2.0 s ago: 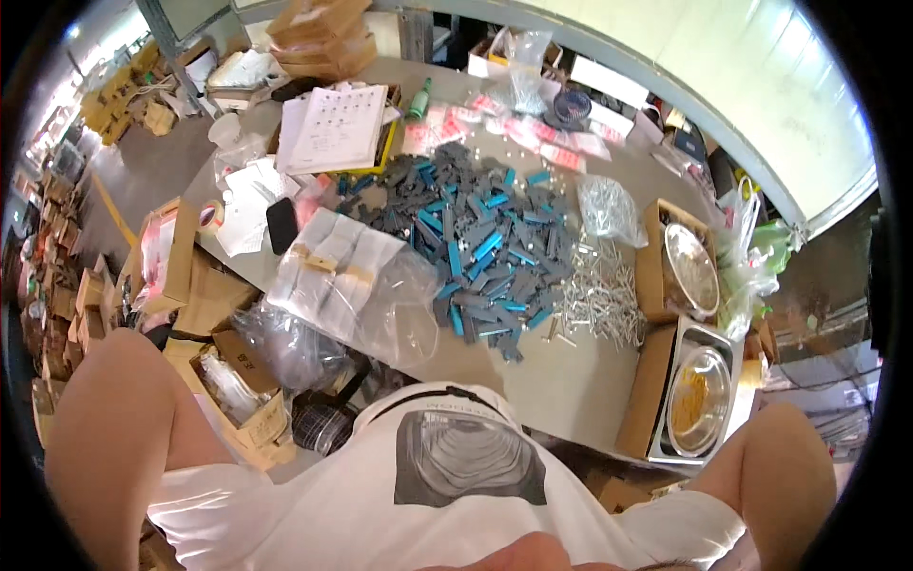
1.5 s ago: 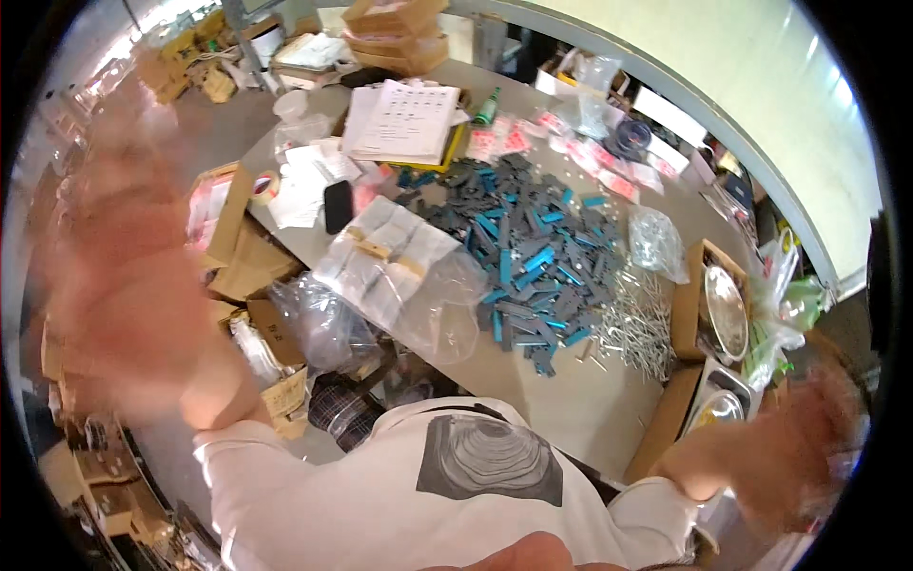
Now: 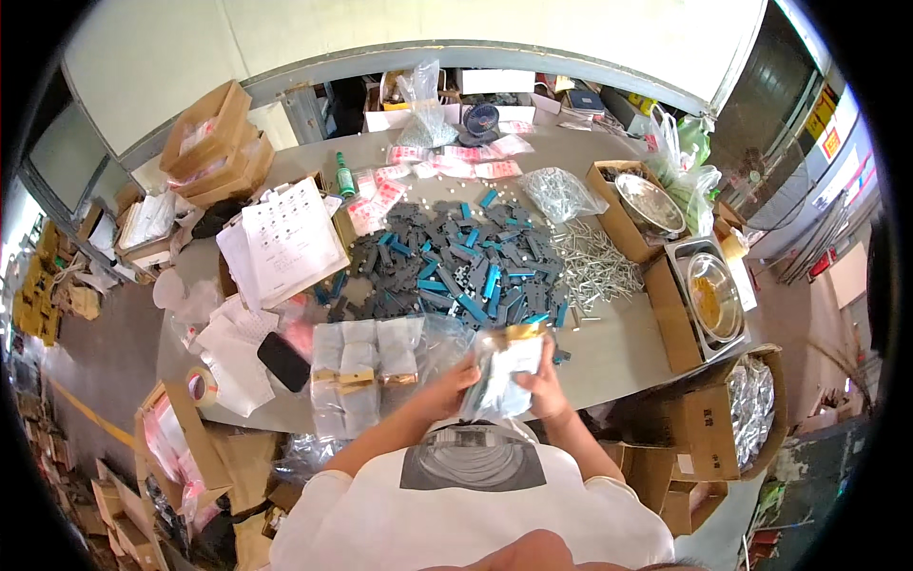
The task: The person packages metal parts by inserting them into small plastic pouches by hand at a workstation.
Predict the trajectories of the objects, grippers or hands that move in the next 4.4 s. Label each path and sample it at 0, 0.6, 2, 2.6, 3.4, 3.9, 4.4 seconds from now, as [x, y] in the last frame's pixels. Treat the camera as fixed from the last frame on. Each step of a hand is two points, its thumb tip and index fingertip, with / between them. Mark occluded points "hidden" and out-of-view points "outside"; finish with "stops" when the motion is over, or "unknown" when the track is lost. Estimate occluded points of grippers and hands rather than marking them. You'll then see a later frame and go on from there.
bunch of small plastic pouches: [505, 371] [431, 396] [504, 340] [438, 326] [384, 334] stops
small pouch with blue parts: hidden hidden hidden hidden [418, 320] [484, 350] [483, 320]
left hand: [473, 369]/[487, 352] [402, 391]/[431, 381] [440, 332]/[468, 318] [380, 317]/[383, 307] [433, 346]/[417, 336] [498, 355]/[484, 365] [472, 306]/[477, 301]
right hand: [519, 375]/[539, 328] [446, 395]/[447, 389] [487, 371]/[510, 366] [705, 284]/[707, 284] [510, 328]/[509, 308] [487, 333]/[493, 337] [508, 272]/[500, 273]

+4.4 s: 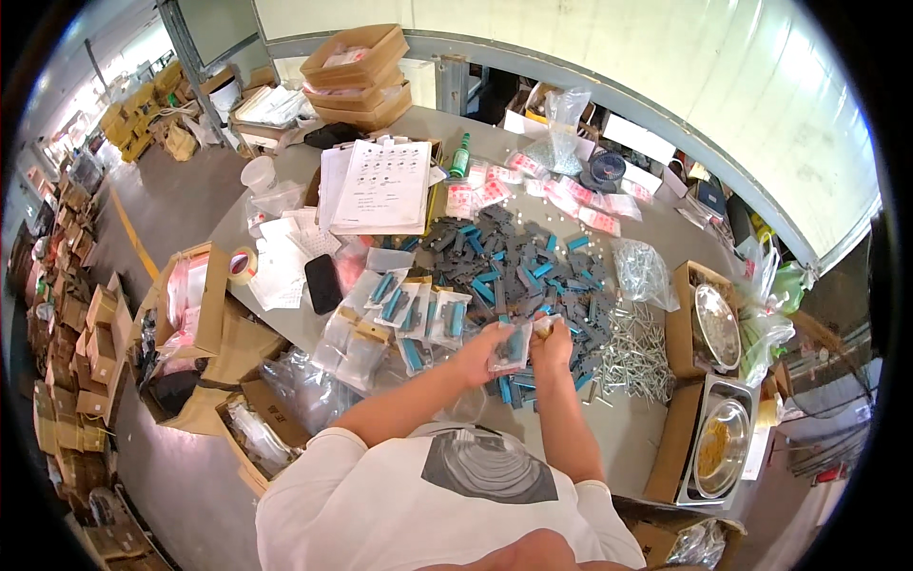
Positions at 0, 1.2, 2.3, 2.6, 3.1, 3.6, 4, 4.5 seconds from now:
bundle of empty clear pouches: hidden [516, 349] [515, 368] [514, 374] [491, 336] [472, 339] [466, 348] [483, 361]
small pouch with blue parts: [451, 318] [453, 310] [499, 346] [501, 343] [487, 290] hidden hidden hidden
left hand: [507, 328]/[515, 327] [455, 325]/[441, 293] [502, 345]/[488, 348] [499, 312]/[501, 320] [474, 299]/[474, 281] [454, 318]/[449, 306] [454, 325]/[451, 320] [477, 332]/[468, 330]
right hand: [557, 317]/[551, 315] [557, 317]/[557, 324] [506, 330]/[513, 332] [539, 307]/[537, 316] [535, 291]/[533, 295] [501, 310]/[503, 307] [478, 319]/[478, 321] [486, 312]/[490, 316]

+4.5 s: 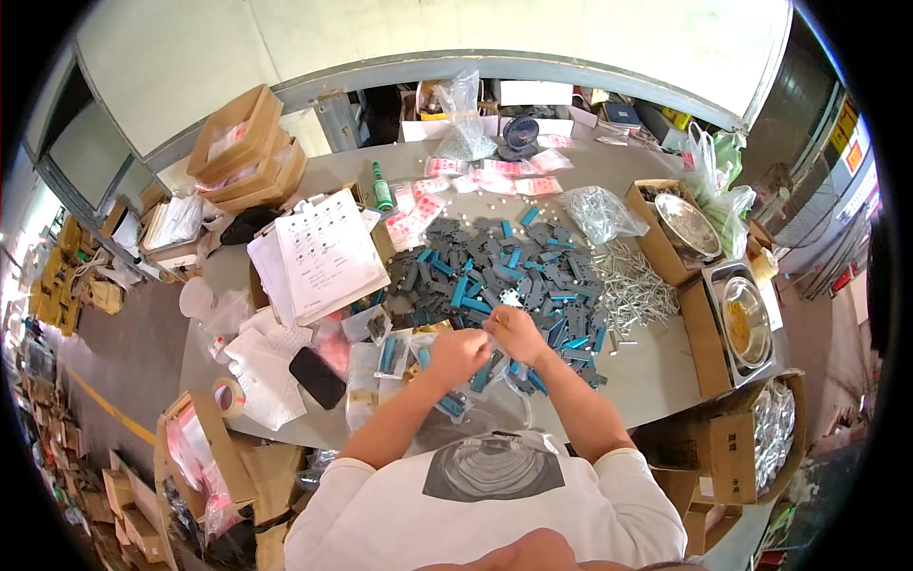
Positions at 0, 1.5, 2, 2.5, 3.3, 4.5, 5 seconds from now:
bundle of empty clear pouches: [511, 371] [524, 368] [514, 366] [540, 347] [524, 363] [509, 329] [491, 362]
left hand: [494, 349]/[484, 352] [495, 304]/[487, 296] [502, 384]/[496, 372] [451, 353]/[436, 320] [524, 338]/[513, 343] [443, 332]/[432, 323] [475, 343]/[471, 338]
right hand: [490, 326]/[495, 328] [552, 322]/[543, 334] [529, 328]/[523, 319] [513, 328]/[512, 319] [534, 302]/[530, 313] [518, 321]/[521, 319] [495, 339]/[494, 320]

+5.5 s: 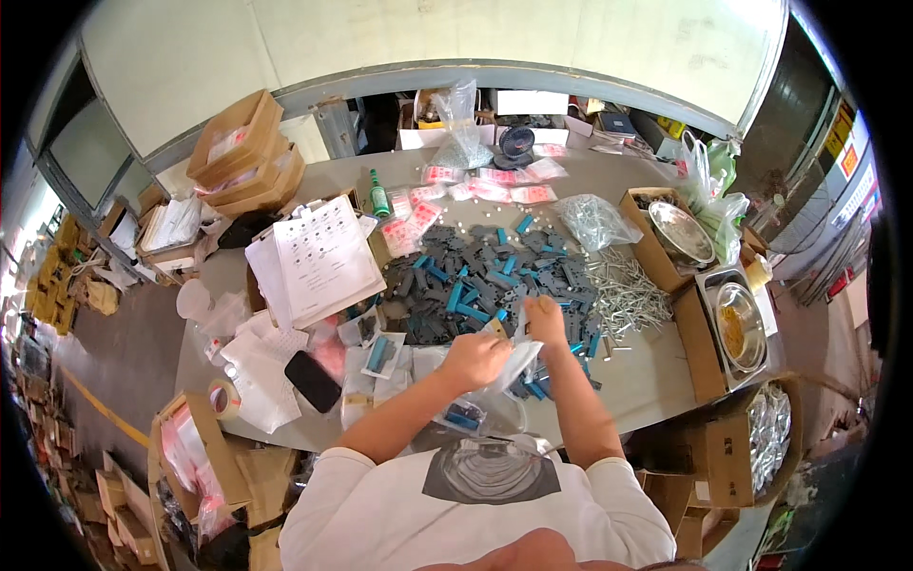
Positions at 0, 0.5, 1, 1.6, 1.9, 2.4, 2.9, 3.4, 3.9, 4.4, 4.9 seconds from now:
bundle of empty clear pouches: [516, 363] [528, 303] [544, 323] [500, 368] [521, 352] [520, 349] [510, 333] [495, 368] [495, 367] [520, 364] [522, 361]
small pouch with blue parts: [461, 417] [461, 417] [461, 417] [461, 417] [461, 417] [461, 417] [456, 413] [461, 365] [468, 358] [483, 330] [482, 318]
left hand: [497, 350]/[499, 346] [482, 311]/[482, 302] [481, 344]/[473, 333] [491, 335]/[484, 334] [505, 327]/[499, 329] [480, 309]/[477, 295] [435, 402]/[430, 393] [469, 332]/[468, 327] [486, 340]/[476, 341] [487, 314]/[489, 310] [487, 313]/[478, 300]
right hand: [520, 301]/[523, 312] [534, 294]/[525, 294] [550, 304]/[545, 298] [497, 324]/[501, 325] [530, 296]/[529, 307] [542, 294]/[539, 306] [532, 312]/[529, 312] [481, 342]/[486, 342] [489, 326]/[492, 330] [532, 297]/[526, 303] [537, 298]/[529, 306]

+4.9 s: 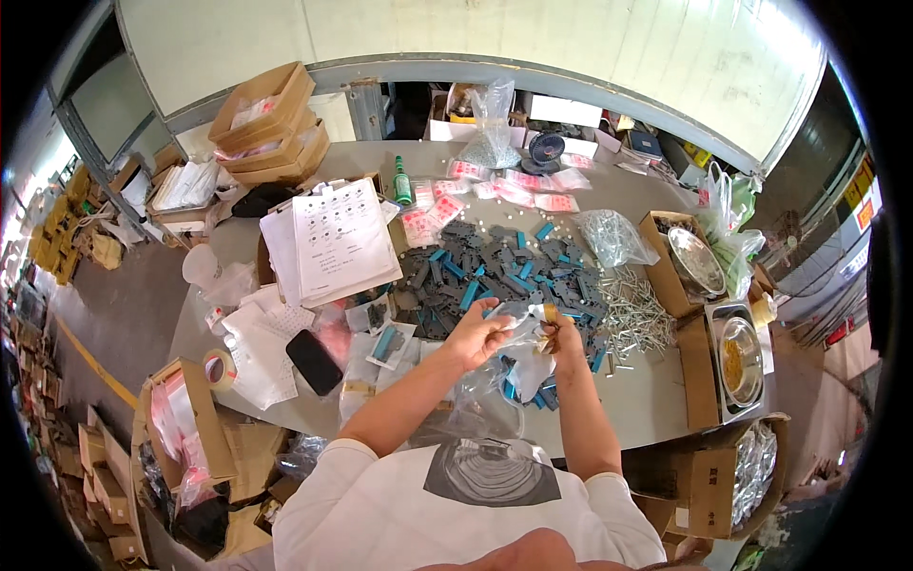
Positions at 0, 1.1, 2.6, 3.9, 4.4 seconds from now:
bundle of empty clear pouches: [531, 368] [500, 346] [539, 333] [542, 367] [530, 380]
small pouch with blue parts: [387, 343] [409, 330] [501, 312] hidden hidden
small pouch with dark parts: [368, 314] [368, 314] [368, 314] [477, 353] [496, 350]
left hand: [506, 316]/[498, 301] [411, 347]/[398, 320] [512, 314]/[504, 296] [474, 360]/[479, 344] [507, 347]/[491, 351]
right hand: [554, 308]/[546, 315] [524, 339]/[532, 335] [545, 311]/[539, 312] [497, 343]/[494, 342] [507, 329]/[507, 335]

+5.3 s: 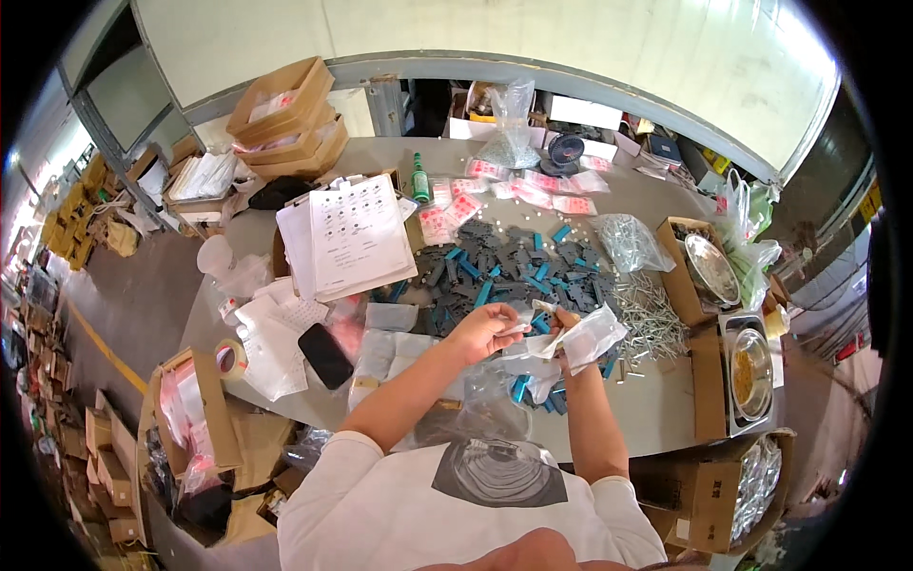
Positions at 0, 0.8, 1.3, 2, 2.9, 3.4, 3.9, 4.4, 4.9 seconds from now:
bundle of empty clear pouches: [582, 343] [560, 357] [536, 384] [574, 357] [605, 365] [539, 409] [416, 447] [378, 454] [361, 473]
small pouch with dark parts: [391, 315] [400, 316] [472, 324] [518, 352] hidden hidden hidden hidden hidden
left hand: [513, 324]/[517, 311] [395, 318]/[397, 302] [457, 324]/[456, 322] [504, 314]/[513, 319] [574, 345]/[575, 345] [547, 408]/[531, 387] [416, 448]/[411, 428] [379, 457]/[371, 434] [358, 467]/[358, 450]
right hand: [561, 306]/[560, 316] [550, 329]/[558, 324] [505, 338]/[507, 320] [556, 314]/[549, 328] [591, 305]/[587, 303] [511, 356]/[508, 358] [390, 376]/[379, 387] [344, 392]/[341, 405] [319, 415]/[316, 426]

